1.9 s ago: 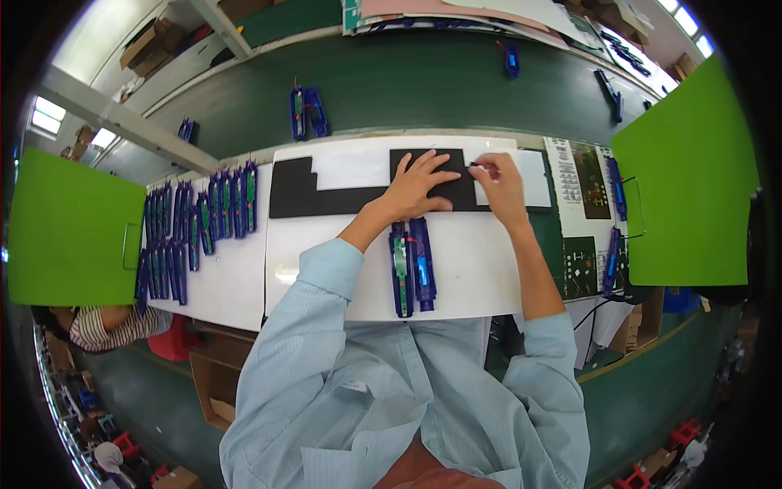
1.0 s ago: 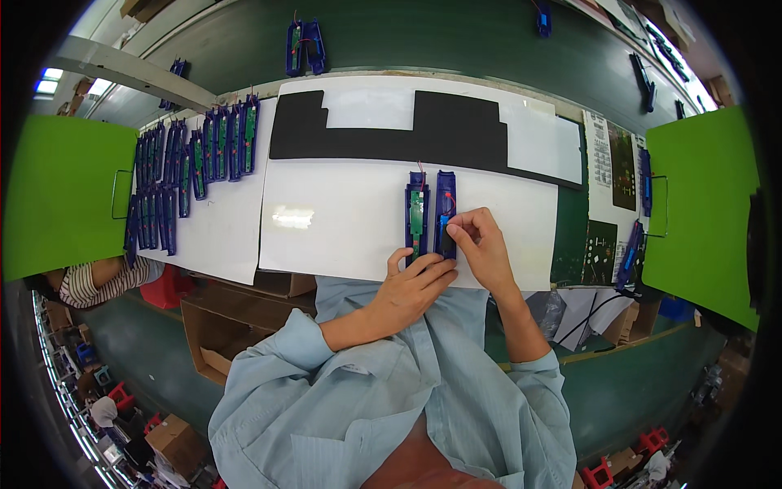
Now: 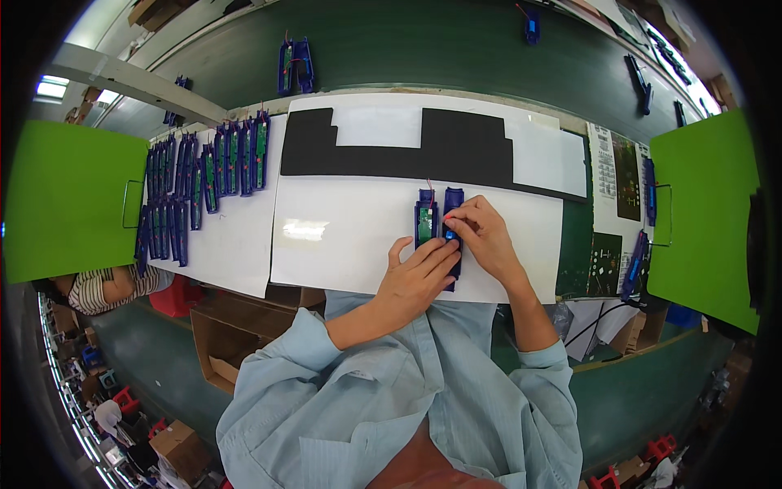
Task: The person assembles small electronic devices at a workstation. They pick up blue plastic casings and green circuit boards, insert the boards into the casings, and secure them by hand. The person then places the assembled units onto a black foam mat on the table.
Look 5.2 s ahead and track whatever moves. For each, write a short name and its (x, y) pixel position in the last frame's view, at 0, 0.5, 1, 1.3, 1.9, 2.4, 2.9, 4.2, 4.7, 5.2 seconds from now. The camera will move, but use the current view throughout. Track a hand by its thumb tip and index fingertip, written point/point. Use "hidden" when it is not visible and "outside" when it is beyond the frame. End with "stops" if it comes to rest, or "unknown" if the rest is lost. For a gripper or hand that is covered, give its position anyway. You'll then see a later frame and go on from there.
blue casing with battery: (452, 237) (447, 241) (446, 251) (443, 252) (448, 257) stops
left hand: (447, 279)/(457, 257) (435, 231)/(432, 225) (422, 265)/(420, 253) (423, 266)/(422, 259) (429, 305)/(430, 284) stops
right hand: (449, 223)/(450, 218) (443, 229)/(442, 224) (440, 250)/(441, 245) (431, 258)/(427, 247) (435, 254)/(436, 251) (433, 256)/(436, 252) (435, 263)/(432, 257) (439, 273)/(430, 257) (435, 277)/(426, 256) (435, 262)/(431, 253)

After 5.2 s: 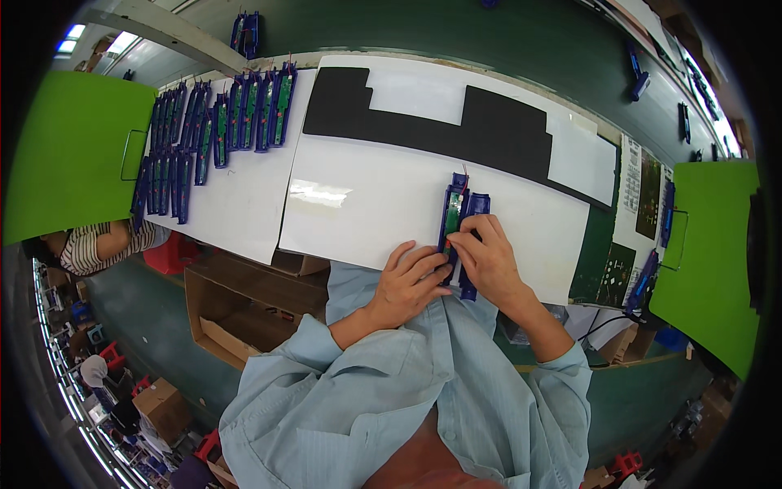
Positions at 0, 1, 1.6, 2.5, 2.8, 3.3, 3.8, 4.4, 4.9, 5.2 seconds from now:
blue casing with green circuit board: (452, 224) (451, 221) (453, 219) (451, 224) (449, 222) (449, 222) (450, 221) (457, 31) outside outside
blue casing with battery: (472, 246) (471, 244) (473, 244) (470, 247) (469, 245) (466, 249) (473, 248) (497, 51) outside outside
blue casing with green circuit board: (640, 86) (640, 86) (640, 86) (640, 86) (640, 86) (640, 86) (640, 86) (640, 86) (588, 34) (581, 12)
blue casing with battery: (634, 60) (634, 60) (634, 60) (634, 60) (634, 60) (634, 60) (634, 60) (634, 60) (634, 60) outside
blue casing with battery: (489, 2) (489, 2) (489, 2) (489, 2) (489, 2) (489, 2) (489, 2) (489, 2) outside outside
left hand: (446, 292)/(447, 269) (449, 293)/(445, 267) (439, 250)/(444, 236) (444, 290)/(442, 260) (446, 292)/(442, 260) (450, 292)/(445, 262) (438, 286)/(441, 270) (460, 122)/(463, 105) (387, 1)/outside outside
right hand: (459, 246)/(456, 237) (457, 248)/(453, 241) (456, 240)/(455, 230) (456, 235)/(456, 231) (455, 240)/(455, 236) (458, 252)/(457, 245) (472, 272)/(495, 221) (547, 129)/(555, 99) (584, 52)/(597, 54) (584, 34)/(595, 36)

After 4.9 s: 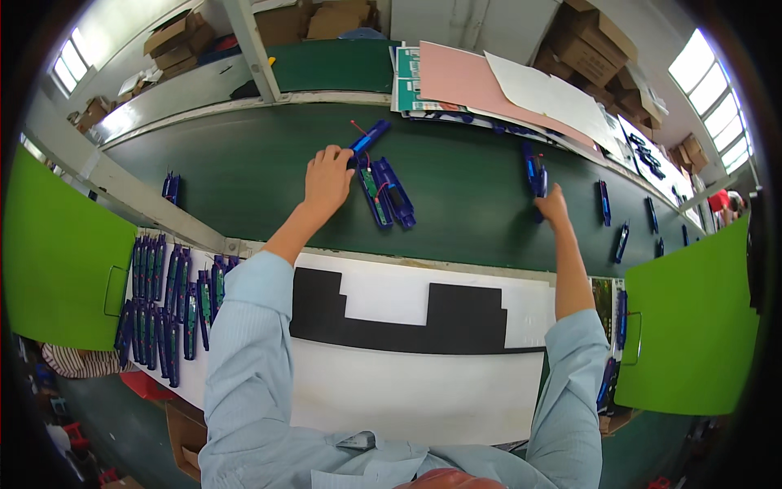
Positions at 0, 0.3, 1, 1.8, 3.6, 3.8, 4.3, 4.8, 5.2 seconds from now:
black foam sheet on white backing: (430, 318) (430, 318) (430, 318) (430, 318) (430, 318) (430, 318) (430, 318) (437, 301) (438, 309)
blue casing with green circuit board: (541, 186) (536, 159) (428, 361) (340, 413) (328, 406) (328, 406) (382, 413) (374, 405) (374, 405)
blue casing with battery: (530, 165) (526, 162) (403, 364) (361, 396) (411, 404) stops
blue casing with battery: (368, 139) (363, 135) (296, 225) (296, 225) (466, 384) (509, 405) (564, 391) stops
small black foam pad: hidden hidden hidden hidden hidden hidden hidden (502, 300) (483, 356)
left hand: (355, 178)/(352, 157) (359, 167)/(354, 146) (340, 221)/(339, 215) (330, 369)/(330, 351) (428, 419)/(433, 405) (408, 441)/(424, 427) (387, 414)/(382, 387) (481, 348)/(495, 311) (457, 378)/(462, 356)
right hand: (536, 193)/(548, 187) (536, 170)/(546, 168) (421, 384)/(432, 368) (369, 408)/(372, 373) (458, 394)/(453, 363) (498, 397)/(501, 381) (520, 318)/(527, 299) (503, 305)/(510, 298) (487, 353)/(488, 348)

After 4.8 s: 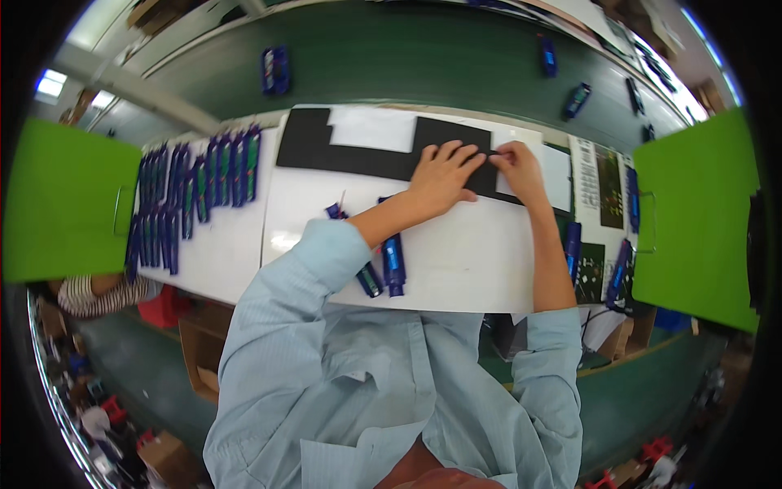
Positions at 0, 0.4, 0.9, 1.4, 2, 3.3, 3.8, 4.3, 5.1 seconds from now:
blue casing with green circuit board: (358, 257) (358, 257) (355, 247) (351, 245) (352, 248) (350, 247) (346, 247) (348, 247) (342, 244)
blue casing with battery: (392, 253) (392, 253) (391, 246) (386, 251) (378, 254) (363, 243) (354, 248) (350, 259) (340, 258)
small black foam pad: (492, 153) (471, 196) (399, 264) hidden hidden hidden hidden hidden hidden
left hand: (473, 199)/(482, 157) (444, 220)/(444, 190) (394, 303)/(401, 284) (382, 294)/(382, 274) (371, 261)/(367, 256) (362, 272)/(358, 263) (361, 275)/(358, 262) (377, 309)/(365, 287) (375, 310)/(365, 287)
right hand: (493, 157)/(500, 151) (475, 192)/(476, 188) (399, 250)/(402, 246) (382, 255)/(380, 246) (378, 254)/(378, 250) (369, 264)/(361, 253) (368, 264)/(362, 254) stops

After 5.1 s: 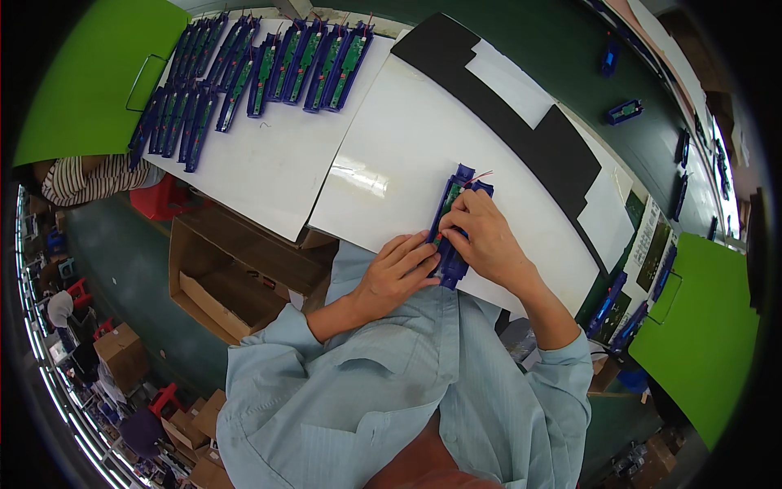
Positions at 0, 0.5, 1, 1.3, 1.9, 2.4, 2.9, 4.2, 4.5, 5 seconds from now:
black foam sheet on white backing: (534, 132) (534, 132) (534, 132) (526, 132) (526, 152) stops
blue casing with green circuit board: (448, 210) (455, 209) (571, 66) (558, 17) stops
blue casing with battery: (464, 236) (483, 236) (568, 92) (570, 32) stops
blue casing with green circuit board: (624, 111) (624, 111) (624, 111) (624, 111) (624, 111) (545, 213) (517, 252) (490, 233) (488, 231) (498, 238)
blue casing with battery: (608, 57) (608, 57) (608, 57) (597, 39) (611, 70) (537, 143) (506, 253) stops
left hand: (434, 283)/(436, 257) (433, 279)/(434, 253) (520, 114)/(520, 100) (499, 132)/(514, 90) (494, 178)/(506, 139) (483, 168)/(470, 133) (504, 204)/(516, 170) (461, 303)/(473, 289) (463, 301)/(473, 288) (474, 242)/(494, 234)
right hand: (450, 234)/(449, 228) (457, 250)/(476, 214) (535, 109)/(542, 78) (566, 38)/(593, 37) (593, 77)/(610, 83) (514, 171)/(528, 153) (488, 276)/(513, 251) (502, 258)/(503, 254) (494, 258)/(500, 252) (489, 234)/(495, 228)

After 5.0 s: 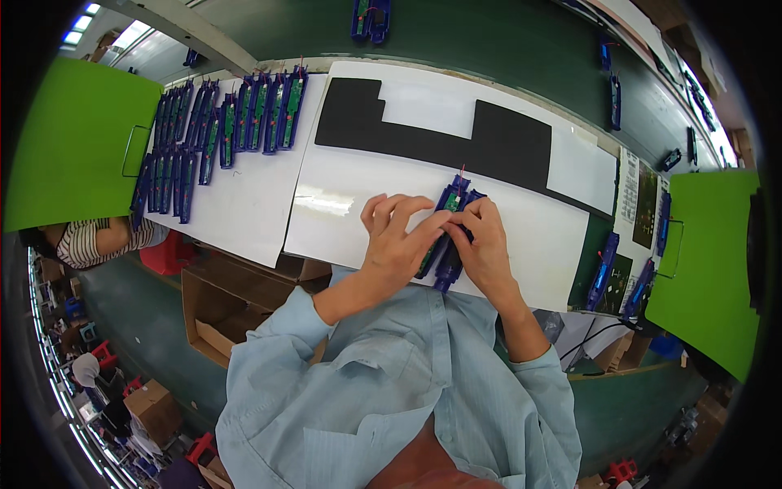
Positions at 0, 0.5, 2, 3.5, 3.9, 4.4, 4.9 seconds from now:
blue casing with green circuit board: (442, 225) (445, 221) (442, 225) (461, 57) (420, 21) stops
blue casing with battery: (458, 242) (462, 245) (459, 249) (485, 79) (444, 24) stops
blue casing with green circuit board: (615, 103) (615, 103) (615, 103) (615, 103) (615, 103) (615, 103) (430, 224)
blue casing with battery: (605, 55) (605, 55) (605, 55) (605, 55) (549, 2) (564, 45) (462, 192)
left hand: (432, 237)/(446, 224) (442, 236)/(438, 230) (429, 290)/(434, 264) (447, 130)/(445, 115) (455, 170)/(463, 147) (455, 177)/(462, 155) (417, 192)/(426, 182)
right hand: (447, 227)/(452, 219) (448, 238)/(452, 229) (445, 241)/(450, 239) (471, 106)/(471, 86) (530, 17)/(557, 13) (550, 50)/(576, 40) (430, 224)/(472, 176)

